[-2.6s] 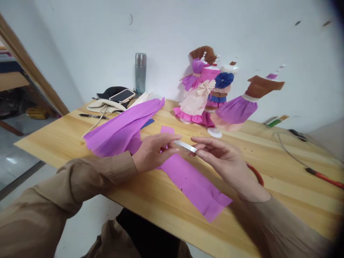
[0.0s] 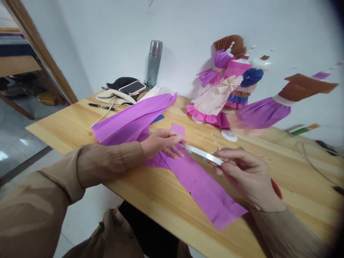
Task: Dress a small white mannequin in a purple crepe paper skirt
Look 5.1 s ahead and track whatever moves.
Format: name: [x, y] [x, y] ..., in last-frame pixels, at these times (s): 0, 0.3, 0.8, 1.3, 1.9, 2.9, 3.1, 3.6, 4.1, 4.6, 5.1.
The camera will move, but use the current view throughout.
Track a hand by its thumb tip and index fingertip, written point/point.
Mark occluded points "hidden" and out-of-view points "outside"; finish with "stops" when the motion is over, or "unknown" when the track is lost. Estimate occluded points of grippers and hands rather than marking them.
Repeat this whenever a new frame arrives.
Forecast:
white tape roll: [204, 155] [203, 155] [209, 155] [206, 159] [206, 149] [195, 118] [175, 99] [168, 97] [179, 110] [180, 111] [182, 117]
large purple crepe paper rectangle: [205, 190] [205, 190] [205, 190] [205, 190] [205, 190] [205, 190] [205, 190] [240, 137] [290, 187] [199, 183] [193, 183]
left hand: [187, 139]/[184, 147] [186, 148]/[184, 148] [192, 149]/[182, 152] [188, 152]/[178, 153] [187, 143]/[175, 144] [179, 117]/[170, 122] [166, 96]/[158, 103] [159, 96]/[154, 102] [170, 106]/[164, 111] [171, 111]/[165, 115] [175, 115]/[168, 119]
right hand: [217, 163]/[215, 155] [216, 163]/[213, 155] [229, 160]/[225, 151] [237, 162]/[222, 152] [227, 152]/[219, 143] [233, 146]/[228, 135] [197, 151]/[192, 148] [255, 127]/[256, 127] [259, 140]/[255, 140] [190, 144]/[186, 146] [169, 165]/[166, 161]

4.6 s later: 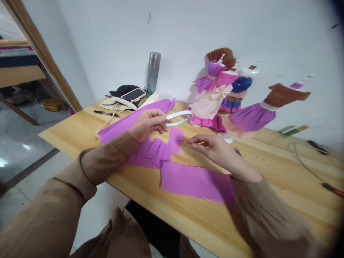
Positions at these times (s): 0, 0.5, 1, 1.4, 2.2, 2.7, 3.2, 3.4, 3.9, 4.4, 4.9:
white tape roll: [178, 118] [180, 124] [180, 128] [173, 116] [170, 116] [183, 124] [209, 130] [210, 134] stops
small purple crepe paper strip: [175, 140] [175, 140] [175, 140] [175, 140] [192, 139] [239, 151] [236, 150] [237, 158] [239, 159] [236, 156] [241, 157]
left hand: [170, 118]/[165, 122] [173, 122]/[168, 126] [173, 126]/[169, 130] [164, 115]/[163, 119] [164, 116]/[163, 121] [177, 120]/[176, 125] [208, 126]/[206, 130] [208, 131]/[206, 133] [215, 137]/[209, 140] [209, 135]/[208, 139] [209, 139]/[207, 143]
right hand: [188, 147]/[185, 148] [170, 166]/[167, 163] [175, 163]/[179, 165] [186, 150]/[182, 150] [200, 136]/[203, 141] [245, 126]/[237, 134] [228, 143]/[217, 127] [219, 147]/[211, 131] [221, 148]/[218, 145] [217, 143]/[213, 134] [218, 143]/[217, 139]

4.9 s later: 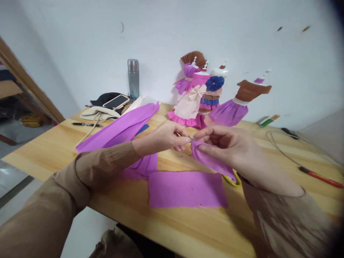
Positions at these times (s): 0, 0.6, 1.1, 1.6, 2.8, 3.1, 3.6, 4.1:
white tape roll: [188, 138] [199, 133] [198, 132] [198, 130] [177, 112] [187, 129] [190, 133] [188, 132]
small purple crepe paper strip: [211, 159] [239, 167] [225, 164] [227, 163] [200, 157] [202, 156] stops
left hand: [188, 141]/[187, 145] [186, 135]/[182, 141] [184, 132]/[182, 139] [192, 135]/[177, 131] [183, 119]/[175, 129] [186, 130]/[171, 139] [190, 136]/[185, 146] [190, 141]/[197, 144]
right hand: [193, 146]/[194, 141] [210, 145]/[202, 134] [201, 144]/[205, 143] [203, 143]/[207, 140] [191, 140]/[190, 125] [197, 139]/[197, 132] [197, 141]/[195, 129] [197, 142]/[193, 130]

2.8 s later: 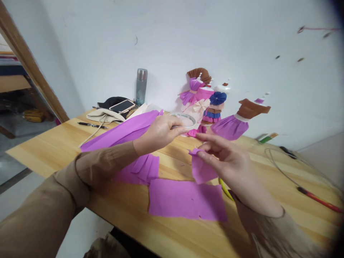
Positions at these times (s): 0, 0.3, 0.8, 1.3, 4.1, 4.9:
white tape roll: [183, 122] [192, 139] [195, 143] [193, 142] [192, 139] [189, 138]
left hand: [188, 130]/[180, 138] [191, 140]/[177, 147] [194, 147]/[189, 156] [195, 151]/[200, 155] [193, 152]/[189, 158] unknown
right hand: [195, 150]/[194, 135] [201, 150]/[201, 143] [201, 152]/[199, 140] [201, 152]/[198, 140] [200, 151]/[206, 159] [200, 152]/[204, 161]

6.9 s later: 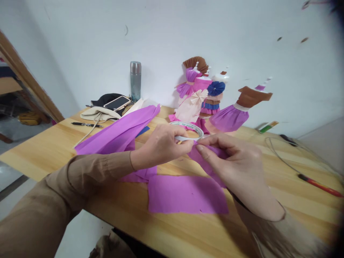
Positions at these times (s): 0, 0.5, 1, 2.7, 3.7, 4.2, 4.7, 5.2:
left hand: [189, 141]/[179, 149] [188, 142]/[183, 153] [191, 143]/[189, 153] [191, 141]/[182, 151] [193, 142]/[178, 148] [192, 142]/[178, 148] [195, 143]/[177, 148] [196, 147]/[185, 150]

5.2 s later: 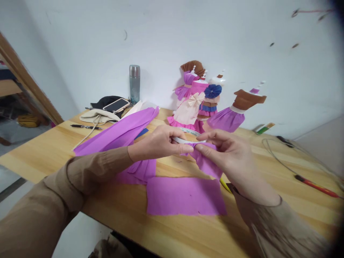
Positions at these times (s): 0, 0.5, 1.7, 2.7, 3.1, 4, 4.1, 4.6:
small purple crepe paper strip: [205, 159] [200, 156] [202, 151] [202, 157] [200, 157] [201, 149] stops
left hand: [193, 149]/[182, 151] [188, 149]/[182, 156] [187, 147]/[177, 153] [189, 147]/[184, 154] [189, 146]/[178, 152] stops
right hand: [191, 144]/[197, 139] [193, 146]/[192, 143] [193, 145]/[199, 147] [193, 145]/[196, 153] [191, 145]/[194, 153] [197, 152]/[196, 154] [194, 150]/[198, 153] [197, 145]/[197, 152]

